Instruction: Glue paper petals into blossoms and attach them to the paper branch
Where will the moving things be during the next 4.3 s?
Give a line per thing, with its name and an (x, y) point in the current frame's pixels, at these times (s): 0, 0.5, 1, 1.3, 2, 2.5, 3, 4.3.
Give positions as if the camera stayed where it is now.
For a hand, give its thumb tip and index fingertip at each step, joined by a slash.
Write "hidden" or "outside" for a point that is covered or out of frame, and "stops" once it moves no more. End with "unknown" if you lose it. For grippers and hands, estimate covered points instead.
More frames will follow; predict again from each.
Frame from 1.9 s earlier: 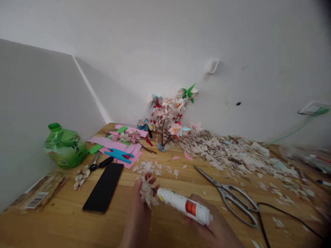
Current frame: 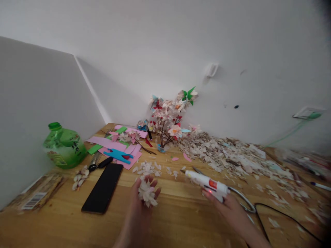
white hot glue gun: (208, 184) (206, 178) stops
small white paper blossom: (147, 192) (142, 184) (135, 175) (134, 177) (132, 175) (129, 175) (127, 167) hidden
single branch with pale paper flowers: (125, 136) (125, 136) (125, 136) (128, 137) (133, 123) (164, 144) (164, 162) (152, 169)
left hand: (141, 180)/(148, 177) (138, 175)/(142, 172) (132, 167)/(136, 164) (130, 169)/(133, 167) (128, 167)/(129, 164) (125, 167)/(128, 164) (119, 156)/(128, 151) (139, 160)/(137, 149)
right hand: (204, 192)/(203, 192) (205, 181)/(209, 177) (150, 148)/(149, 150) (138, 144)/(140, 143) (144, 137)/(145, 138) (173, 168)/(171, 171) (179, 185)/(174, 187) (176, 192)/(173, 199)

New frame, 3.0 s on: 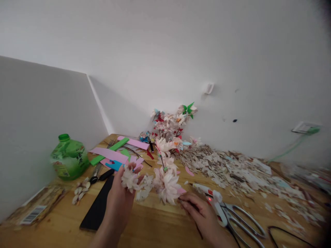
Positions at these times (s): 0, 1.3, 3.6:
single branch with pale paper flowers: (167, 176) (156, 182) (159, 183)
left hand: (124, 168)/(132, 163) (142, 172)/(141, 161) (143, 175)/(148, 165)
right hand: (182, 202)/(177, 203) (179, 208)/(176, 216) (179, 211)/(176, 220)

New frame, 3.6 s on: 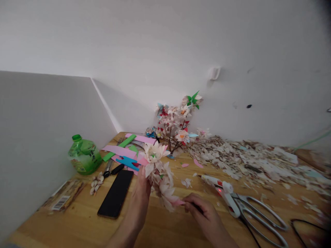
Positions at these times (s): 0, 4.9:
single branch with pale paper flowers: (161, 174) (149, 149)
left hand: (146, 168)/(151, 158) (131, 192)/(144, 185)
right hand: (184, 201)/(182, 209) (157, 155)/(159, 160)

